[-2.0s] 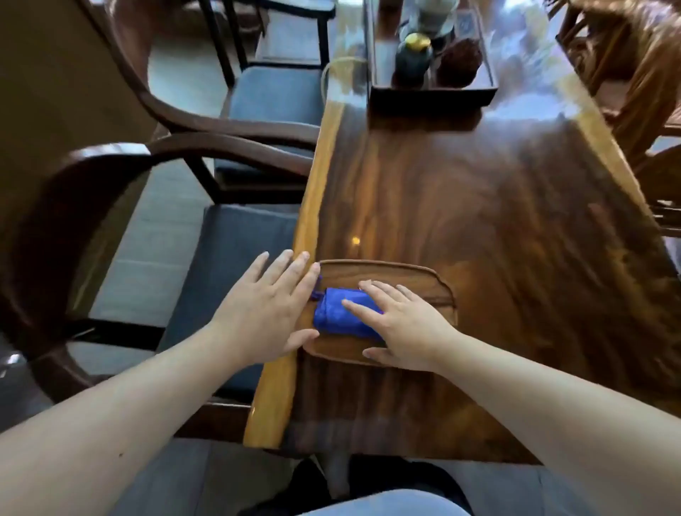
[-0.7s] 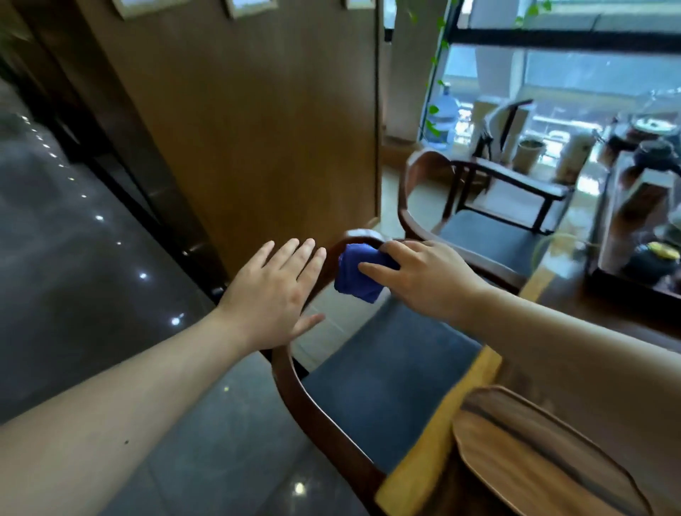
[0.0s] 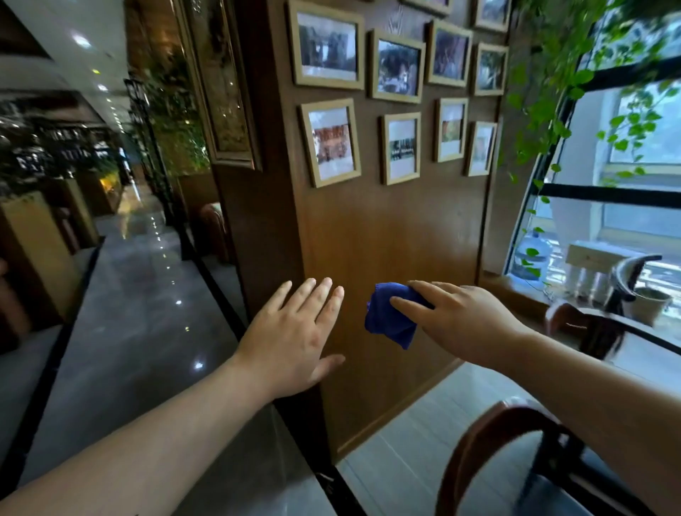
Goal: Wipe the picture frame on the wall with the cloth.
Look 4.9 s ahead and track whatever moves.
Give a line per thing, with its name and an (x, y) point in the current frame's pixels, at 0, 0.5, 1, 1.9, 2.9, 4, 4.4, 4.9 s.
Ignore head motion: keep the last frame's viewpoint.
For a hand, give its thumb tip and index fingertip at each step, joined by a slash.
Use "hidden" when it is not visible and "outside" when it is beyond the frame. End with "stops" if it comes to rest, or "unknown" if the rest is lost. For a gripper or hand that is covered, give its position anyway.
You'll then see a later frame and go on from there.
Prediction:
blue cloth: (395, 312) (356, 224) (339, 161) (323, 133) (329, 156) (355, 125) (334, 72) (306, 33)
left hand: (344, 357)/(329, 294) (323, 243)/(318, 198) (313, 176)/(308, 138) (321, 156)/(309, 119) (321, 162)/(307, 118) (323, 153)/(307, 116) (316, 104)/(301, 65) (312, 84)/(292, 44)
right hand: (431, 327)/(397, 296) (383, 234)/(362, 211) (354, 168)/(341, 147) (327, 142)/(326, 124) (335, 168)/(330, 152) (365, 134)/(355, 126) (349, 90)/(336, 70) (316, 53)/(306, 25)

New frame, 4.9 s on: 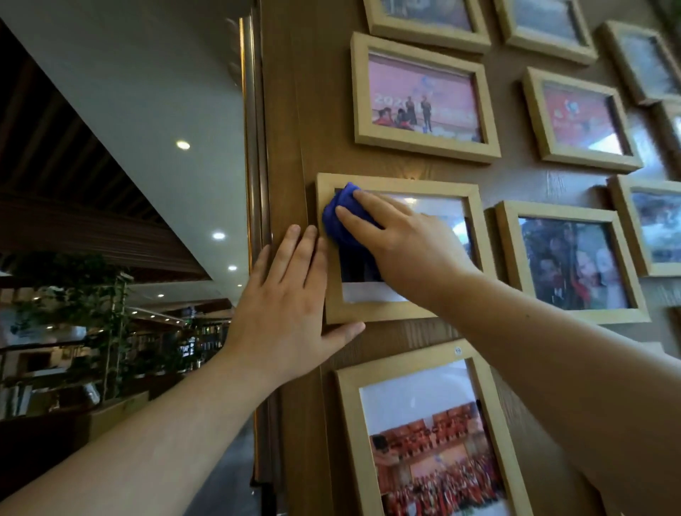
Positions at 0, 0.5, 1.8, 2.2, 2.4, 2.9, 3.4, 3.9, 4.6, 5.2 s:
blue cloth: (350, 219) (431, 234) (397, 275) (497, 247) (545, 239) (539, 243) (600, 250) (563, 286) (666, 335) (616, 413)
left hand: (364, 317)/(320, 240) (366, 317)/(326, 243) (363, 320)/(322, 244) (447, 306)/(406, 237) (521, 305)/(476, 240) (550, 327)/(508, 257) (549, 322)/(502, 262) (554, 321)/(502, 263) (604, 398)/(560, 324) (629, 461)/(571, 364)
right hand: (374, 251)/(348, 204) (458, 255)/(432, 212) (428, 299)/(393, 268) (524, 267)/(498, 237) (570, 260)/(548, 227) (556, 268)/(539, 235) (617, 257)/(600, 227) (589, 312)/(563, 281) outside/(669, 322) (643, 442)/(612, 408)

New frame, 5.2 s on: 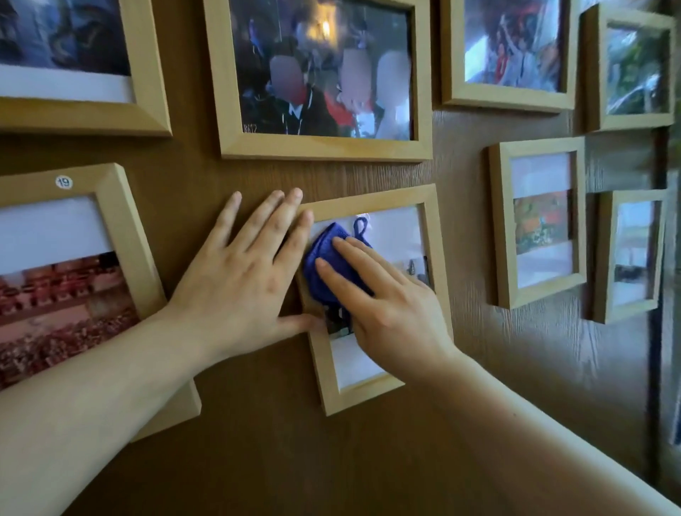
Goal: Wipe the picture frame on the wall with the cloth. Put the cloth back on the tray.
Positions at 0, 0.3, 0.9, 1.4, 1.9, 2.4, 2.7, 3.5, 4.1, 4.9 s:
blue cloth: (335, 264) (398, 242) (407, 289) (382, 359) (407, 356) (352, 373) (404, 352) (453, 399) hidden hidden
wooden picture frame with photo of people in white shirts: (378, 296) (378, 296) (378, 296) (378, 296) (378, 296) (368, 293) (367, 292) (349, 308) (349, 308) hidden
left hand: (324, 313)/(301, 211) (328, 314)/(302, 211) (327, 316)/(303, 210) (327, 314)/(301, 212) (325, 315)/(303, 210) (322, 314)/(301, 204) (325, 312)/(301, 204) (361, 416)/(357, 257) unknown
right hand: (355, 293)/(331, 259) (412, 268)/(395, 238) (425, 313)/(405, 285) (405, 387)/(377, 361) (429, 387)/(403, 354) (374, 399)/(346, 372) (429, 380)/(403, 349) (506, 467)/(445, 401) unknown

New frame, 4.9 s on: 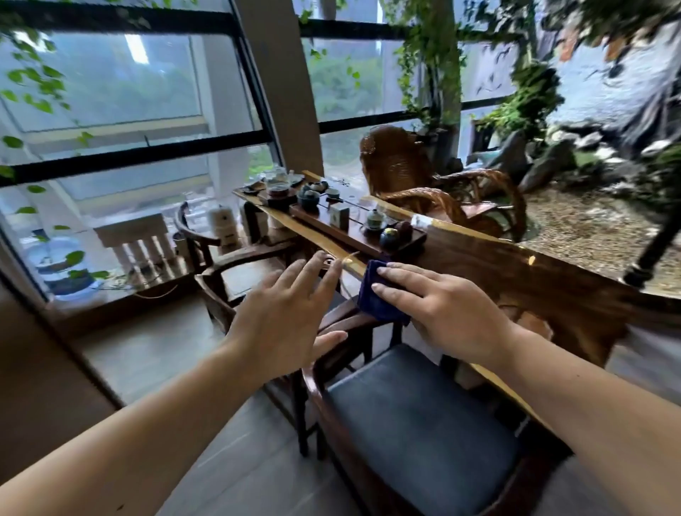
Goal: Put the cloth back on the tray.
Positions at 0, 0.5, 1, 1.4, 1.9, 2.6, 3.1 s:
blue cloth: (382, 291) (533, 319) (637, 319) (588, 311) (555, 296) (514, 314) (515, 335)
left hand: (342, 330)/(325, 266) (493, 351)/(464, 297) (632, 355)/(586, 294) (560, 322)/(555, 309) (529, 306)/(523, 300) (503, 340)/(496, 317) (517, 354)/(498, 340)
right hand: (411, 302)/(380, 285) (565, 334)/(532, 308) (651, 332)/(627, 281) (599, 319)/(584, 279) (577, 300)/(559, 284) (527, 305)/(521, 304) (535, 328)/(521, 330)

